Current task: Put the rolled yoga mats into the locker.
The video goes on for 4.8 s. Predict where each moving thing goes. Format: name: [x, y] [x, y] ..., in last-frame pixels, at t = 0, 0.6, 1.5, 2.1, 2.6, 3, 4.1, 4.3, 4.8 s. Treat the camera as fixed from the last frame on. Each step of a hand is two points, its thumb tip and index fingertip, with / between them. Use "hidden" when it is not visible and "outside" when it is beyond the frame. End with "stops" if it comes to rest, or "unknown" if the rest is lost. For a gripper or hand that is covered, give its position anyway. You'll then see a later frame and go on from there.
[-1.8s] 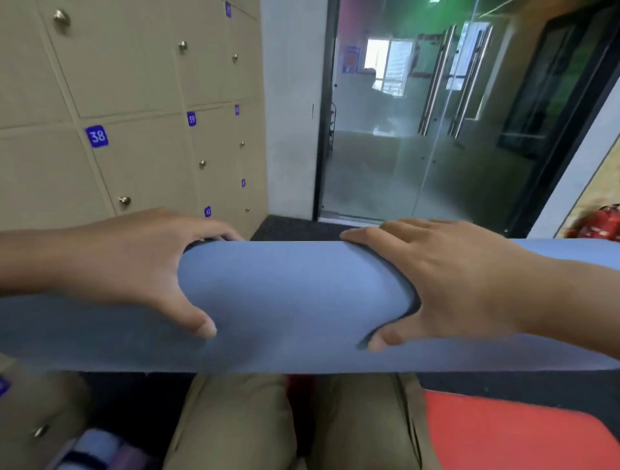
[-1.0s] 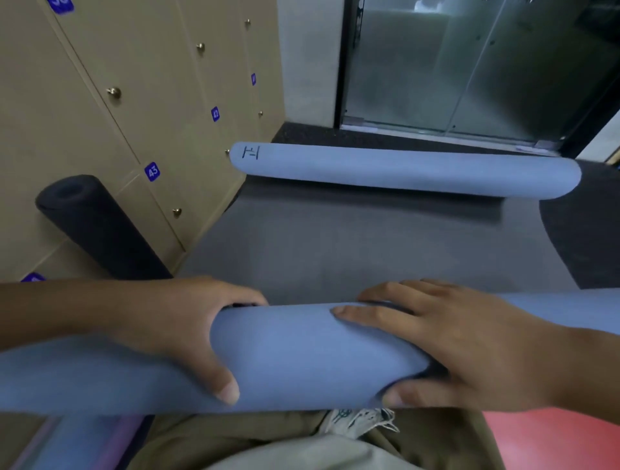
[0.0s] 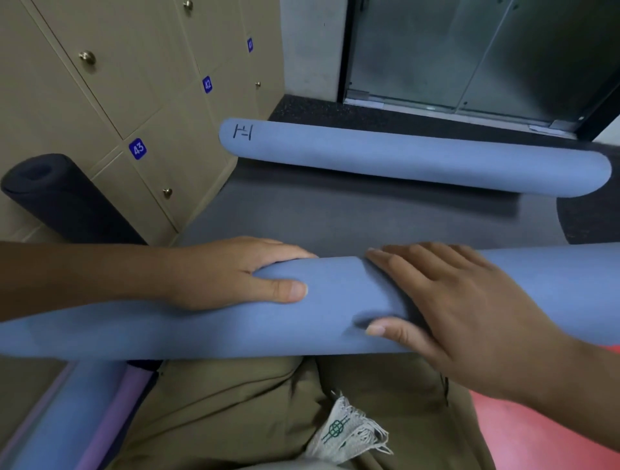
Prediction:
light blue yoga mat: [334, 296] [344, 258] [338, 225] [336, 208] [339, 203] [345, 210] [342, 174] [339, 173] [334, 168]
left hand: [309, 291]/[325, 266] [315, 319]/[316, 233] [307, 229]/[315, 189] [313, 244]/[313, 177] [330, 146]/[326, 143] [331, 162]/[352, 124] [364, 76]/[340, 90] [368, 78]/[343, 93] [353, 110]/[350, 109]
right hand: [368, 313]/[381, 258] [352, 238]/[363, 240] [363, 208]/[378, 194] [360, 165]/[371, 177] [371, 178]/[387, 182] [370, 178]/[385, 177] [365, 159]/[388, 153] [364, 173]/[384, 147] [368, 168]/[378, 141]

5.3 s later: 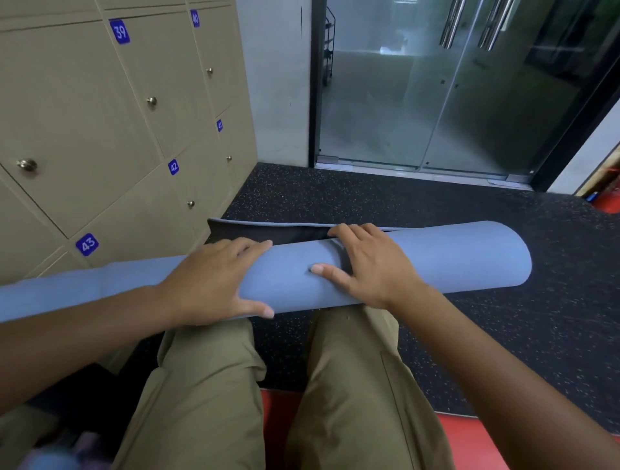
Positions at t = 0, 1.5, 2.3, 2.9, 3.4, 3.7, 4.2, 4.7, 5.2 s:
light blue yoga mat: [286, 276] outside [321, 422] [303, 354] [300, 316] [300, 297] [292, 281] [293, 276] [335, 193]
left hand: [275, 315]/[266, 242] outside/[245, 418] outside/[278, 375] [278, 388]/[282, 317] [293, 368]/[287, 280] [295, 329]/[294, 259] [278, 317]/[272, 251] [276, 320]/[274, 250] [309, 236]/[292, 176]
right hand: [315, 265]/[334, 242] outside/[370, 437] [341, 415]/[340, 340] [328, 355]/[339, 299] [322, 292]/[337, 271] [315, 305]/[332, 264] [304, 261]/[320, 243] [313, 252]/[332, 243] [390, 189]/[452, 168]

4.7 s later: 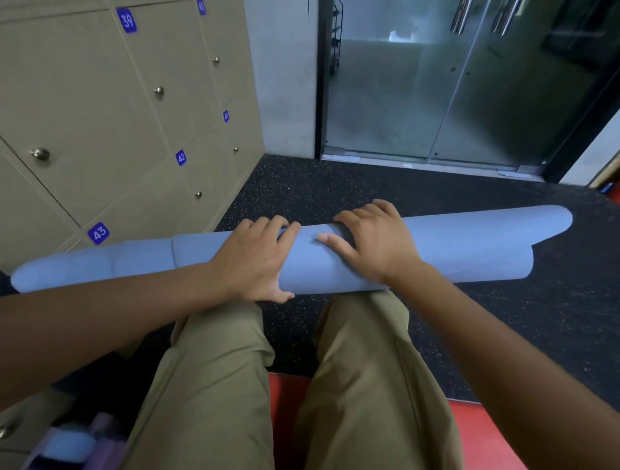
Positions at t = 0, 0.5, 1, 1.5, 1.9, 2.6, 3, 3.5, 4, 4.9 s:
light blue yoga mat: [302, 259] [346, 176] [402, 113] [356, 153] [340, 177] [344, 180] [344, 194] [342, 204] [352, 211] [342, 224]
left hand: [286, 302]/[284, 233] [319, 218]/[302, 159] [354, 180]/[355, 110] [335, 222]/[327, 203] [320, 230]/[326, 217] [359, 100]/[342, 31] [360, 130]/[332, 79] [360, 154]/[320, 98] [372, 167]/[333, 120] [367, 195]/[364, 153]
right hand: [323, 234]/[342, 227] [402, 172]/[466, 150] [417, 107]/[431, 105] [351, 196]/[380, 154] [340, 235]/[360, 190] [336, 237]/[355, 197] [326, 249]/[356, 207] [317, 242]/[365, 207] [321, 235]/[367, 203] [318, 252]/[355, 215]

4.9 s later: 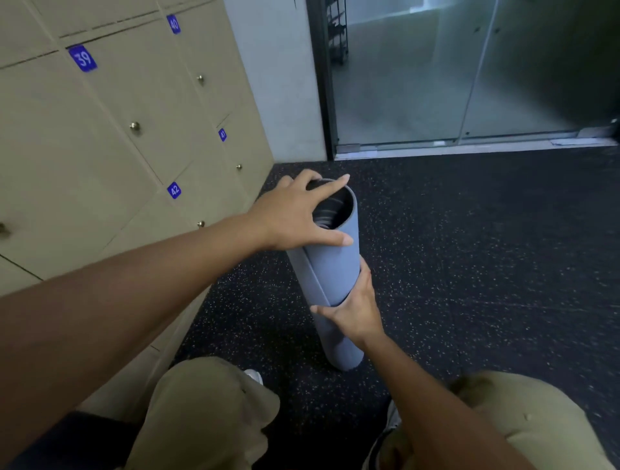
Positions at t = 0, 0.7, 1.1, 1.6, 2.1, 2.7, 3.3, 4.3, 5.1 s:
light blue yoga mat: [331, 273] [335, 282] [333, 282] [319, 287] [213, 327] [123, 362] [75, 351] [68, 359] [86, 353]
wooden locker door number 38: [63, 170] [63, 170] [63, 170] [63, 170] [63, 170] [63, 170] [63, 170] [47, 176] [152, 132]
left hand: [352, 242]/[348, 177] [358, 244]/[336, 203] [353, 246]/[345, 208] [334, 254]/[332, 215] [203, 279]/[198, 240] [116, 310]/[110, 278] [82, 307]/[80, 274] [53, 317]/[48, 288] [90, 295]/[76, 266]
right hand: [308, 308]/[354, 252] [312, 313]/[361, 265] [305, 289]/[362, 249] [294, 302]/[340, 252] [256, 318]/[271, 273] [208, 292]/[217, 276] [30, 228]/[28, 215] [28, 231]/[58, 220] [178, 170]/[201, 178]

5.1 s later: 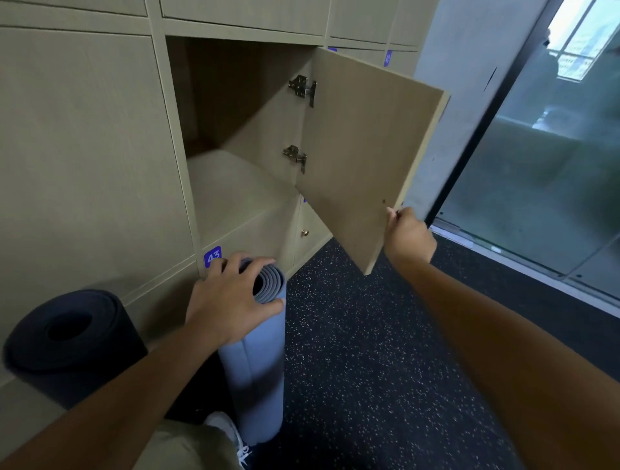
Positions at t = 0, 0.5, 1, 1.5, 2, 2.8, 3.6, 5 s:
light blue yoga mat: [254, 357] [263, 354] [285, 379] [320, 403] [406, 437] [358, 346] [264, 186] [216, 134]
wooden locker door number 38: [363, 155] [386, 146] stops
left hand: [284, 298]/[273, 257] [288, 292]/[276, 255] [307, 318]/[287, 268] [332, 355]/[326, 300] [423, 411]/[394, 355] [338, 318]/[316, 327] [277, 185]/[244, 188] [229, 140]/[176, 118]
right hand: [392, 210]/[400, 224] [364, 266]/[386, 240] [310, 366]/[317, 371] [334, 353]/[296, 380] [372, 354]/[328, 363] [331, 374]/[352, 317] [310, 294]/[310, 278] [289, 269]/[289, 258]

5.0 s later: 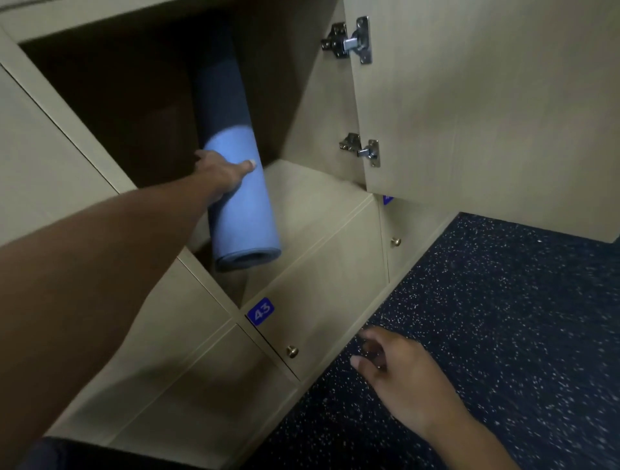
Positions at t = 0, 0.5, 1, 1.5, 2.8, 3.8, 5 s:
light blue yoga mat: [232, 160] [230, 167] [212, 202] stops
wooden locker door number 38: [494, 102] [494, 102] [494, 102] [536, 41] [328, 166] [279, 192] [279, 192]
wooden locker door number 43: [325, 286] [325, 286] [325, 286] [325, 286] [325, 286] [325, 286] [339, 302]
left hand: [257, 160]/[194, 153] [259, 193]/[236, 166] [398, 197]/[391, 162] outside [301, 373]/[269, 295] outside/[87, 448] outside/[121, 411]
right hand: [351, 350]/[355, 323] [374, 353]/[377, 327] [474, 375]/[472, 343] outside outside outside [298, 387]/[310, 379]

